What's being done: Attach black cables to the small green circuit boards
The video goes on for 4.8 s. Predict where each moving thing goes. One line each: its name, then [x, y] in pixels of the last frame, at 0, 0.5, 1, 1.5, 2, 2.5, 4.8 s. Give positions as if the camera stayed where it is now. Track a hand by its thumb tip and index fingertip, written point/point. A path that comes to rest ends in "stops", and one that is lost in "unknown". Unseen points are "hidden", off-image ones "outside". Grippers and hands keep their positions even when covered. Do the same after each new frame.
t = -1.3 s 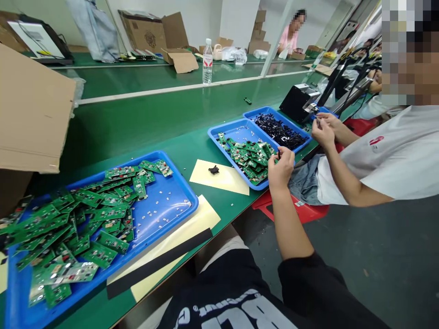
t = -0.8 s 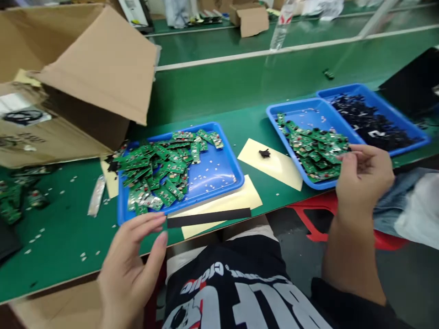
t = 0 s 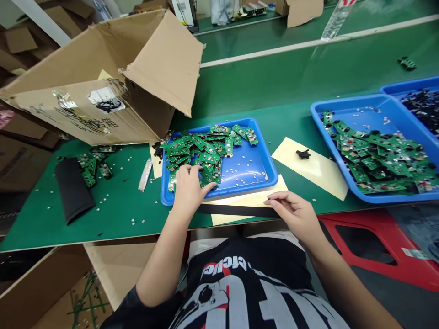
small green circuit board: hidden [240, 206] [263, 221] [262, 218] [258, 215] [261, 218] [264, 204]
thin black foam strip: [269, 199] [269, 198] [262, 200] [320, 204] [275, 203] [259, 198] [303, 179]
left hand: [213, 182]/[202, 168] [242, 197]/[239, 179] [262, 208]/[267, 194] [255, 204]/[263, 191] [250, 201]/[259, 188] [249, 203]/[258, 189] [258, 210]/[272, 196]
right hand: [270, 202]/[268, 199] [268, 199]/[259, 193] [271, 209]/[264, 219] [266, 209]/[260, 219] [262, 199]/[258, 196] [262, 200]/[256, 185] [331, 191]/[300, 179]

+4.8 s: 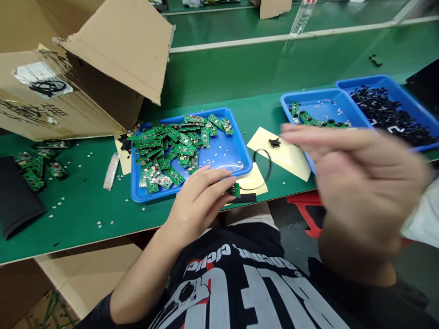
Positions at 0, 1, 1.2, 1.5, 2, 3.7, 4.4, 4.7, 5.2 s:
small green circuit board: [233, 190] [222, 191] [224, 194] [216, 189] [216, 190] [224, 190] [217, 190] [214, 187] [220, 193]
thin black foam strip: [266, 163] [222, 189] [224, 194] [219, 189] [220, 187] [255, 173] [219, 189] [218, 187] [216, 181]
left hand: [229, 197]/[239, 181] [221, 191]/[219, 186] [229, 199]/[217, 181] [224, 198]/[209, 181] [220, 202]/[212, 181] [221, 196]/[229, 185] [216, 192]/[212, 186] [221, 197]/[210, 177] [218, 190]/[222, 171]
right hand: [283, 168]/[257, 159] [223, 196]/[230, 195] [224, 191]/[226, 192] [228, 197]/[221, 199] [223, 186]/[220, 192] unknown

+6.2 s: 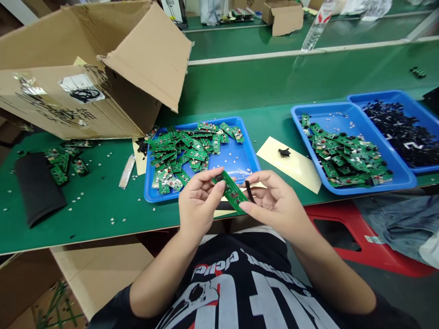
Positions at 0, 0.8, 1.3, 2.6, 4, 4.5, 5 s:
small green circuit board: [231, 192] [349, 144] hidden hidden hidden hidden hidden
small green circuit board: hidden hidden hidden [228, 207] [225, 205] [220, 210] [221, 220]
thin black foam strip: [250, 192] [369, 141] hidden [249, 196] [243, 195] [229, 186] [233, 203]
left hand: [225, 182]/[223, 170] [204, 164]/[201, 151] [192, 158]/[201, 150] [230, 201]/[229, 182] [225, 191]/[228, 187] [227, 193]/[229, 196] [235, 201]/[237, 208]
right hand: [244, 201]/[251, 183] [344, 144]/[366, 138] [332, 134]/[332, 134] [240, 193]/[231, 196] [234, 189]/[225, 178] [240, 187]/[233, 189] [240, 195]/[219, 193]

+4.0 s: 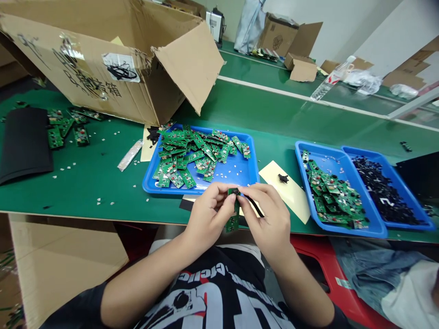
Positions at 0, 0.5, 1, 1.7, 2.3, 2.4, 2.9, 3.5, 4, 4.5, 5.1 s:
small green circuit board: [233, 211] [228, 214] [226, 224] [240, 204] [231, 199] [230, 198] [231, 192] [243, 206] [235, 208] [232, 202] [237, 197]
thin black foam strip: [252, 205] [241, 194] [242, 210] [244, 202] [239, 204] [239, 205] [240, 205] [254, 207] [242, 191] [253, 196] [245, 202]
left hand: [235, 197]/[238, 194] [239, 199]/[238, 203] [245, 209]/[243, 217] [241, 203]/[241, 198] [227, 199]/[232, 204] [227, 199]/[231, 205] [230, 199]/[237, 205] [244, 220]/[255, 193] [241, 196]/[251, 194] [237, 206]/[250, 197] [227, 199]/[240, 202]
right hand: [244, 198]/[240, 185] [251, 197]/[244, 198] [250, 205]/[235, 197] [248, 210]/[245, 204] [244, 206]/[243, 205] [244, 206]/[242, 203] [247, 204]/[243, 207] [253, 207]/[248, 204] [254, 198]/[247, 199] [311, 172]/[291, 162] [247, 215]/[244, 196]

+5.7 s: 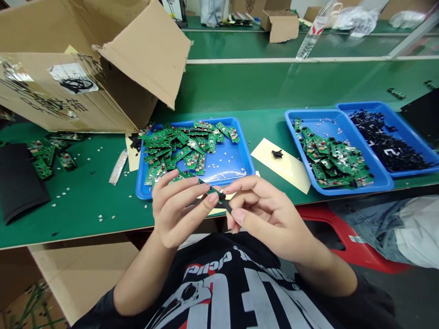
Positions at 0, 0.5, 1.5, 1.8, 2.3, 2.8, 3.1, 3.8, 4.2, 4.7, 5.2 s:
small green circuit board: [213, 192] [214, 193] [212, 190] [217, 185] [220, 188] [223, 195] [224, 193] [229, 195] [340, 156] hidden hidden
thin black foam strip: [226, 206] [223, 198] [219, 196] [220, 185] [216, 180] [218, 179] [219, 178] [239, 165] [262, 156] [280, 149] [279, 152]
yellow sheet with black scrap clump: [281, 164] [281, 164] [281, 164] [281, 164] [281, 164] [281, 164] [281, 164] [281, 164] [281, 164] [281, 164] [273, 152]
left hand: [209, 196]/[218, 202] [211, 198]/[214, 201] [214, 195]/[214, 191] [221, 199]/[215, 173] [217, 187]/[220, 170] [219, 187]/[220, 172] [221, 185]/[221, 173] [222, 183]/[221, 177] [230, 185]/[226, 163] [225, 188]/[230, 178] [197, 195]/[203, 189]
right hand: [234, 214]/[226, 195] [229, 200]/[229, 198] [225, 194]/[224, 200] [226, 188]/[221, 194] [227, 185]/[220, 187] [227, 182]/[224, 190] [228, 182]/[226, 190] [233, 191]/[237, 162] [323, 158]/[345, 140] [286, 151]/[282, 149] [280, 150]/[278, 154]

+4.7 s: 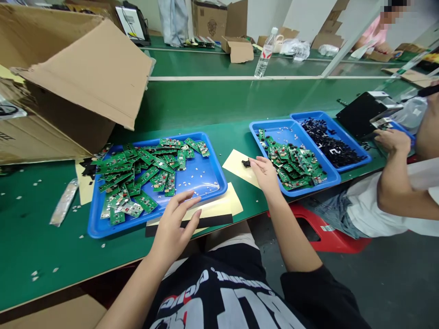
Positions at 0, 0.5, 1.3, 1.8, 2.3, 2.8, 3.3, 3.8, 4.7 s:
yellow backing sheet with black foam strips: [200, 214] [200, 214] [202, 220] [205, 218] [206, 215] [207, 215] [206, 215] [212, 218] [213, 216]
yellow sheet with black scrap clump: [244, 168] [241, 170] [244, 178] [243, 180] [245, 176] [242, 179] [244, 178] [243, 188] [243, 188]
left hand: [196, 211]/[201, 200] [165, 226]/[171, 218] [161, 238]/[150, 234] [160, 240]/[153, 236] [163, 244]/[156, 232] [166, 245]/[160, 234] [168, 242]/[161, 233] [169, 244]/[166, 241] [169, 246]/[168, 243]
right hand: [254, 163]/[251, 161] [250, 162]/[249, 166] [253, 165]/[251, 168] [248, 168]/[246, 172] [257, 164]/[257, 162] [255, 159]/[252, 159] [247, 173]/[247, 170] [168, 242]/[166, 247] [166, 245]/[167, 251]

